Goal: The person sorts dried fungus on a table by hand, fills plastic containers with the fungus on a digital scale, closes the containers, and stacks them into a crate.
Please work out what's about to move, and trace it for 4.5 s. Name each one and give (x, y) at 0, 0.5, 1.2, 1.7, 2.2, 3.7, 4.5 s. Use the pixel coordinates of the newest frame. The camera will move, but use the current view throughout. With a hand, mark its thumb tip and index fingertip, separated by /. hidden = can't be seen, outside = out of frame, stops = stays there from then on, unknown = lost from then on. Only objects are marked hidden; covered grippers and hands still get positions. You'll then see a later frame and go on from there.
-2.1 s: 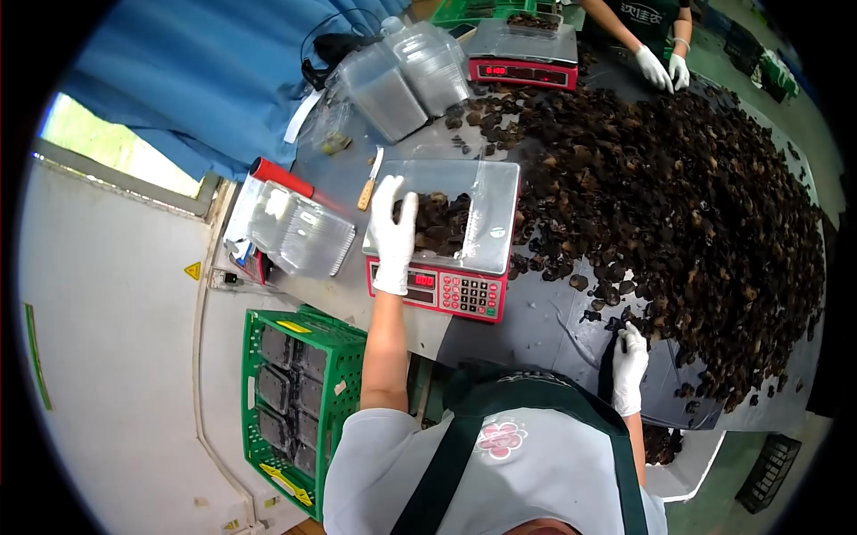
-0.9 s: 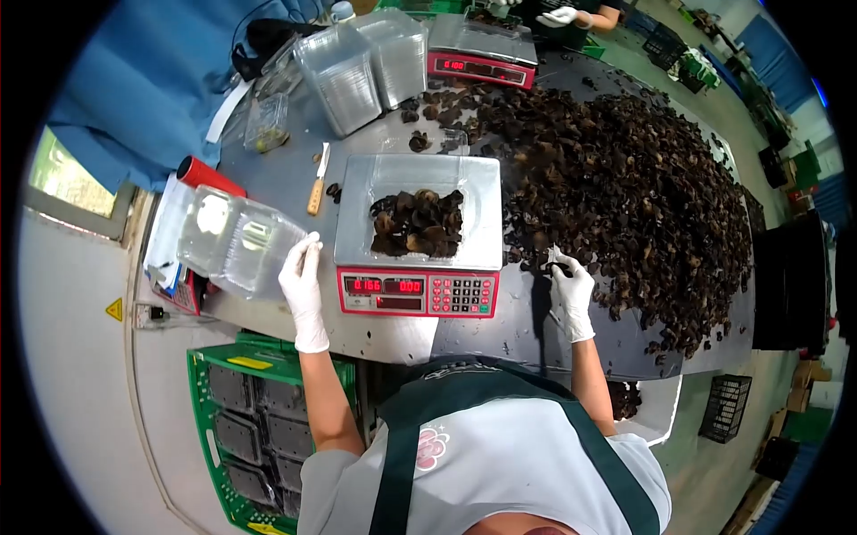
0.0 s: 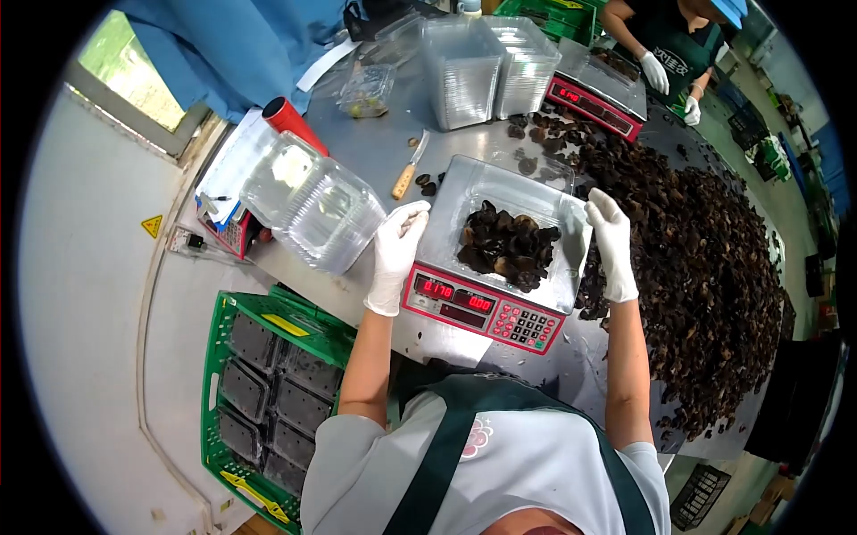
clear plastic clamshell container: (509, 243) (509, 243) (509, 243) (509, 243) (517, 243) (503, 235) (493, 355)
left hand: (423, 216)/(425, 206) (440, 227)/(432, 209) (549, 300)/(553, 278) (436, 243)/(427, 221) (530, 269)/(525, 217) (452, 263)/(454, 256) (437, 311)/(432, 305)
right hand: (588, 203)/(592, 190) (584, 186)/(588, 176) (570, 274)/(551, 261) (657, 404)/(661, 407) (603, 219)/(600, 209) (553, 268)/(550, 267) (560, 320)/(561, 323)

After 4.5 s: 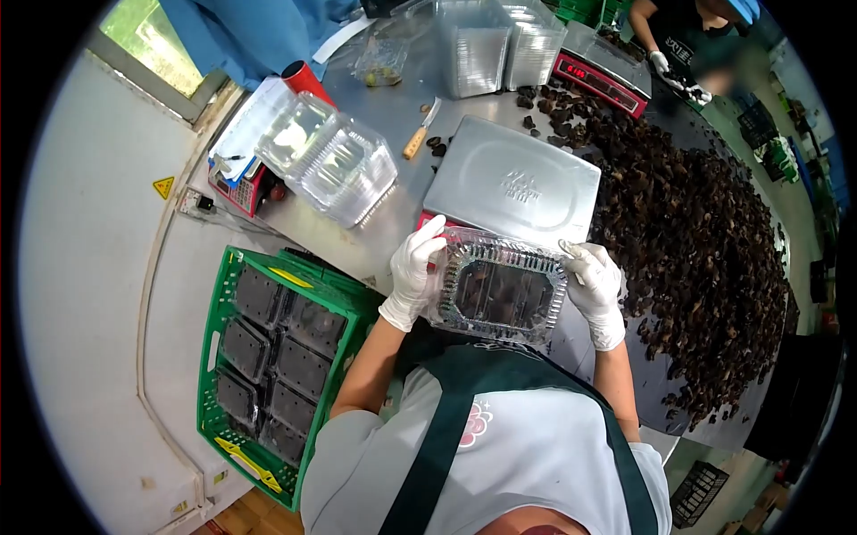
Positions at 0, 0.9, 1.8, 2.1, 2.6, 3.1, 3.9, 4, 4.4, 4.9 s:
clear plastic clamshell container: (501, 290) (304, 382) (226, 422) (222, 432) hidden hidden hidden hidden hidden hidden
clear plastic clamshell container: (343, 167) (343, 167) (343, 167) (343, 167) (351, 171) (438, 93) (502, 175) stops
left hand: (445, 250)/(440, 238) (295, 365)/(314, 349) (208, 370)/(201, 381) (293, 218)/(282, 199) (351, 195)/(337, 186) (461, 166)/(451, 159) (634, 353)/(653, 325) (638, 376)/(661, 349) (654, 364)/(676, 347) (636, 311)/(658, 309)
right hand: (567, 263)/(568, 261) (423, 363)/(414, 349) (464, 341)/(471, 337) (476, 346)/(482, 344) (524, 354)/(523, 349) (567, 360)/(563, 359) (701, 381)/(705, 378) (715, 372)/(721, 376) (703, 348)/(715, 354) (646, 336)/(667, 323)

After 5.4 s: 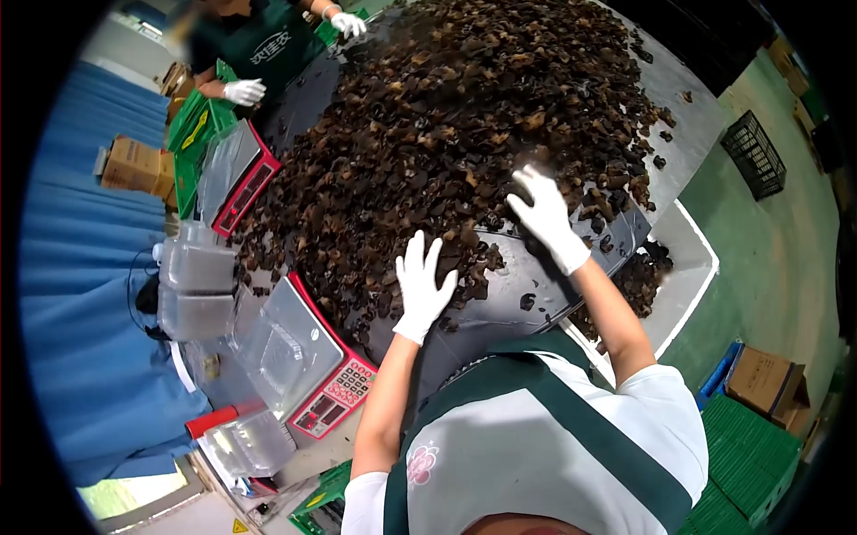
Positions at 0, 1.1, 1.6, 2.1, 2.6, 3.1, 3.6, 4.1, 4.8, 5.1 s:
handful of dark fungus: hidden hidden hidden (461, 326) (461, 326) (480, 318) (455, 311) (363, 311) (270, 363) (281, 362)
left hand: (453, 272)/(437, 240) (462, 308)/(445, 279) (447, 317)/(427, 290) (437, 349)/(426, 329) (451, 373)/(433, 352) (484, 339)/(463, 290) (464, 321)/(450, 290) (372, 322)/(352, 297) (283, 370)/(253, 358) (284, 389)/(245, 375)
right hand: (510, 200)/(517, 173) (501, 309)/(502, 286) (463, 279)/(456, 252) (502, 273)/(505, 244) (520, 309)/(513, 264) (508, 335)/(490, 281) (469, 331)/(450, 291) (380, 329)/(354, 297) (285, 376)/(260, 351) (315, 347)/(295, 329)

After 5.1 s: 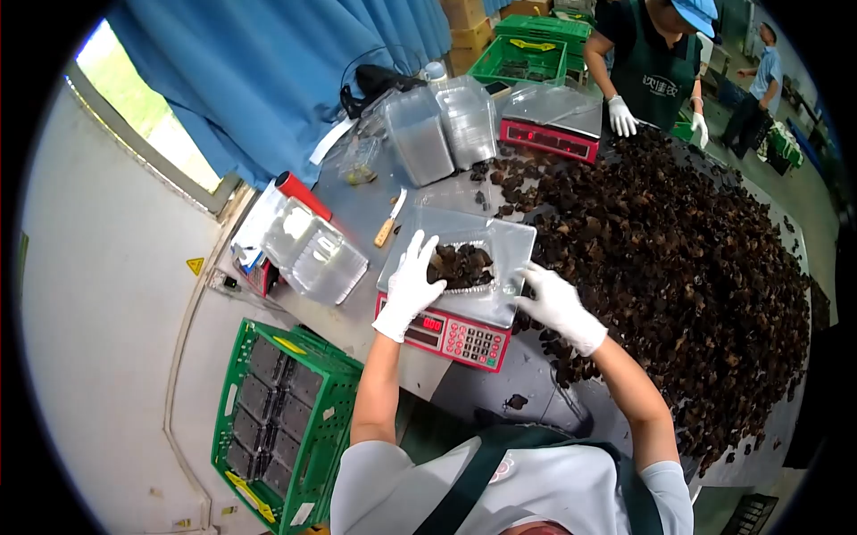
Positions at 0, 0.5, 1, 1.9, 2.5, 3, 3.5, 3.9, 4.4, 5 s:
handful of dark fungus: hidden hidden (559, 373) (600, 393) (551, 371) (581, 374) (587, 383) (564, 361) (472, 261) (487, 275)
left hand: (443, 286)/(434, 238) (518, 419)/(530, 394) (560, 383)/(567, 364) (589, 402)/(604, 386) (558, 351)/(565, 355) (570, 348)/(593, 354) (574, 346)/(602, 354) (555, 336)/(574, 337) (474, 261)/(468, 242) (500, 270)/(488, 244)
right hand: (516, 303)/(517, 274) (565, 397)/(572, 378) (621, 397)/(626, 388) (623, 391)/(629, 382) (624, 381)/(630, 369) (584, 390)/(605, 366) (585, 399)/(612, 368) (598, 391)/(621, 364) (624, 381)/(642, 361) (648, 327)/(666, 314)

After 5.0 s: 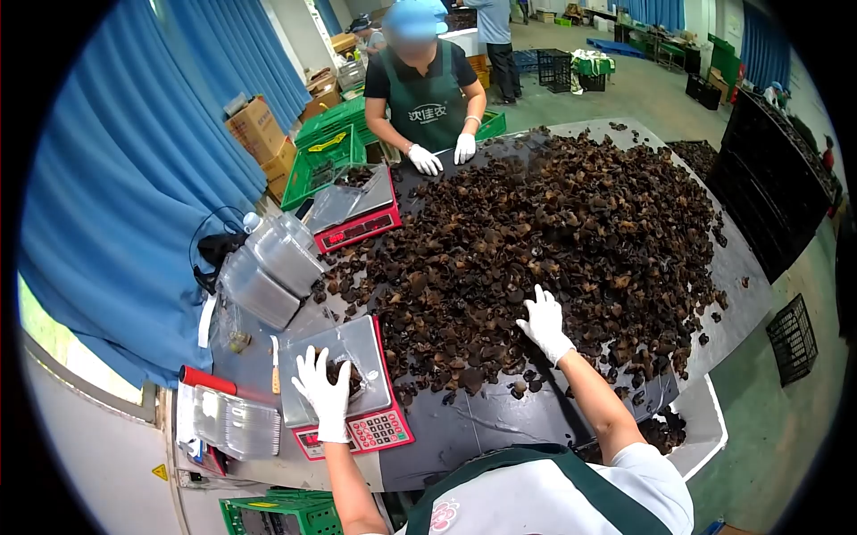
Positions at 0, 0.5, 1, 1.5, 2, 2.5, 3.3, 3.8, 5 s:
handful of dark fungus: hidden hidden hidden hidden hidden hidden (473, 415) (408, 397) (321, 369)
left hand: (348, 366)/(328, 353) (490, 374)/(472, 344) (491, 381)/(488, 374) (479, 395)/(479, 387) (503, 384)/(495, 366) (515, 400)/(516, 391) (460, 391)/(481, 386) (392, 384)/(393, 373) (288, 445)/(284, 439)
right hand: (519, 320)/(528, 298) (551, 333)/(551, 326) (534, 341)/(537, 338) (549, 373)/(553, 362) (529, 362)/(529, 350) (545, 382)/(545, 370) (477, 424)/(467, 392) (555, 358)/(555, 339) (471, 380)/(466, 369)

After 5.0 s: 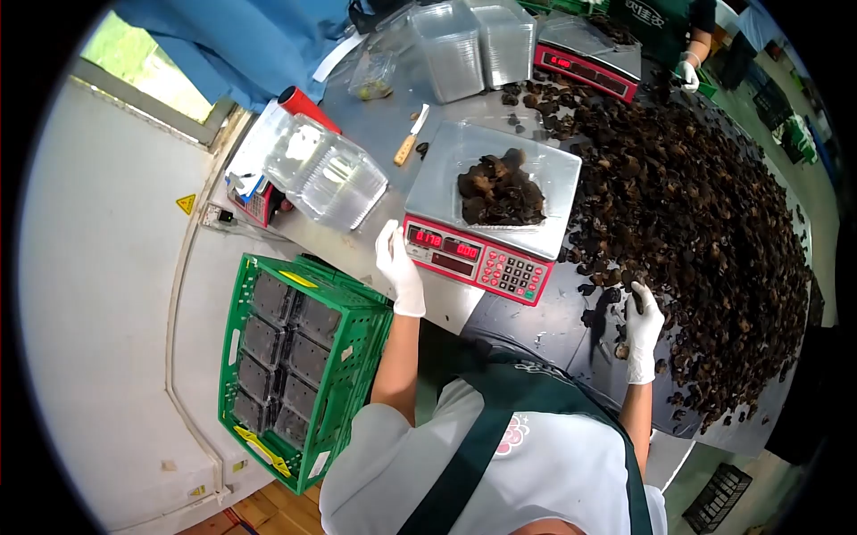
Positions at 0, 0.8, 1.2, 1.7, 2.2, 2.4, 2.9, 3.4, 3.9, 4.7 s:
clear plastic clamshell container: (501, 191) (498, 191) (495, 183) (503, 196) (514, 207) (497, 246) (431, 294) (379, 319) (390, 322) (309, 321)
left hand: (396, 234)/(393, 223) (426, 148)/(433, 141) (440, 111)/(452, 107) (457, 220)/(451, 205) (453, 227)/(453, 218) (449, 253)/(439, 223) (384, 267)/(373, 256) (347, 303)/(326, 295) (338, 330)/(342, 284) (299, 305)/(279, 312)
right hand: (631, 297)/(636, 284) (603, 227)/(608, 213) (588, 174)/(593, 166) (548, 226)/(553, 221) (544, 249)/(551, 244) (541, 267)/(547, 254) (490, 266)/(490, 266) (423, 275)/(413, 280) (421, 297)/(423, 292) (431, 309)/(433, 306)

